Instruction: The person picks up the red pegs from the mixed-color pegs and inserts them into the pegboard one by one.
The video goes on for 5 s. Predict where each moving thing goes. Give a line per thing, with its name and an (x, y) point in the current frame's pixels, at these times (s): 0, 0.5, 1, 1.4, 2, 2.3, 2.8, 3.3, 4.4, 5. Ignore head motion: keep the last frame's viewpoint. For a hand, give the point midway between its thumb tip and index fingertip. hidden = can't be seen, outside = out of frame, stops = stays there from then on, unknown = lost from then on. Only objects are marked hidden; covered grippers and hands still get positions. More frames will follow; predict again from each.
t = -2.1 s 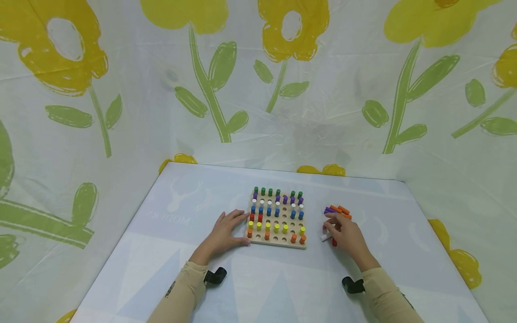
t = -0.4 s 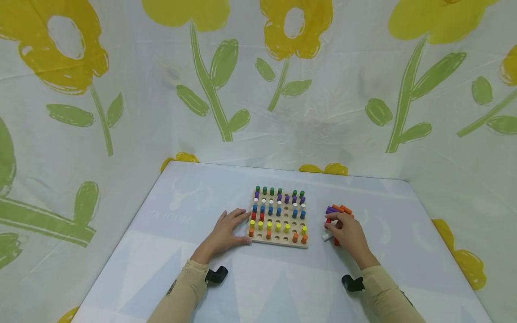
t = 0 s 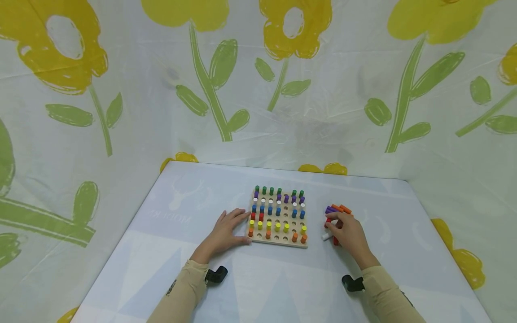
red peg: (329, 221) (327, 220) (325, 219) (323, 220) (319, 220) (318, 220) (315, 220) (312, 219) (304, 218) (299, 217)
right hand: (326, 222) (325, 220) (323, 219) (321, 220) (317, 220) (315, 220) (312, 219) (309, 218) (301, 217) (295, 217)

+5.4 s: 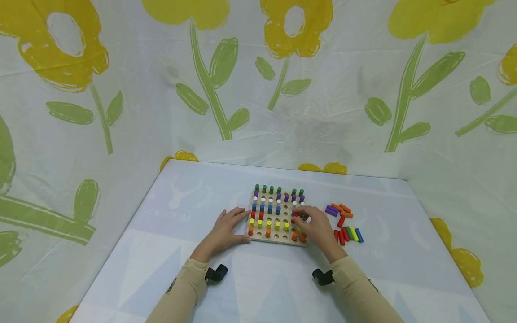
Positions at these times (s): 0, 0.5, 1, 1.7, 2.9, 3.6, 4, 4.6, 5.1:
red peg: (295, 216) (292, 215) (287, 215) (282, 214) (275, 214) (271, 214) stops
right hand: (291, 216) (286, 217) (282, 216) (278, 216) (270, 214) (268, 214) stops

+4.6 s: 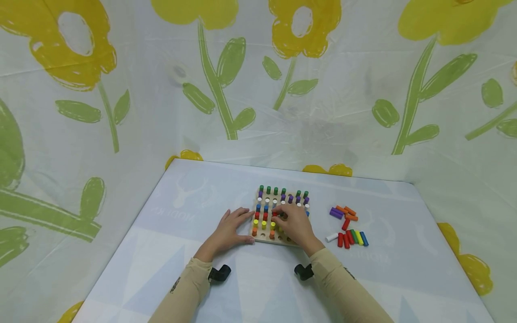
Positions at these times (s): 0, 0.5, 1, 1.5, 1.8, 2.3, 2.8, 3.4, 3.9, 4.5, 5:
right hand: (270, 217) (270, 217) (271, 217) (274, 217) (275, 217) (277, 216) (282, 216) (286, 216) (288, 217) (290, 217) (294, 217)

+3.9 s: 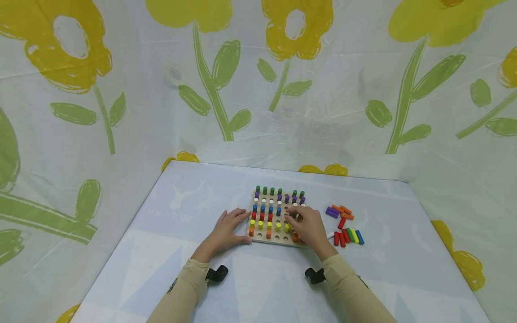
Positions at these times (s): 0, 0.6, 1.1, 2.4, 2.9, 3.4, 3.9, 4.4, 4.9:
right hand: (284, 217) (286, 217) (290, 217) (297, 218) (300, 219) (304, 220) (309, 220) (313, 222) (316, 221)

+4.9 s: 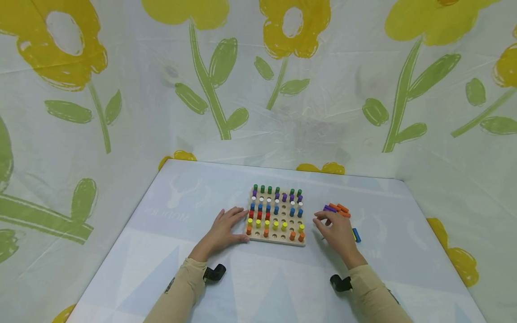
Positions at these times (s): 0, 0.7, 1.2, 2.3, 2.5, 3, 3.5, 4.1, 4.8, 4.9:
right hand: (314, 219) (319, 221) (325, 221) (333, 223) stops

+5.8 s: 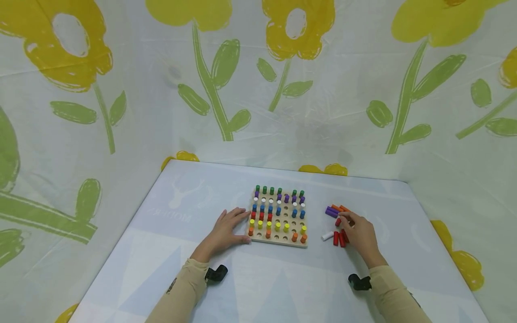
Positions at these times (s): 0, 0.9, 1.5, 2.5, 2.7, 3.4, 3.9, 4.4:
red peg: (338, 222) (338, 220) (338, 220) (336, 220) (335, 220) (330, 221) (327, 220) (321, 220)
right hand: (340, 218) (337, 221) (336, 222) (334, 220) (333, 220) (329, 221) (325, 220) (320, 219)

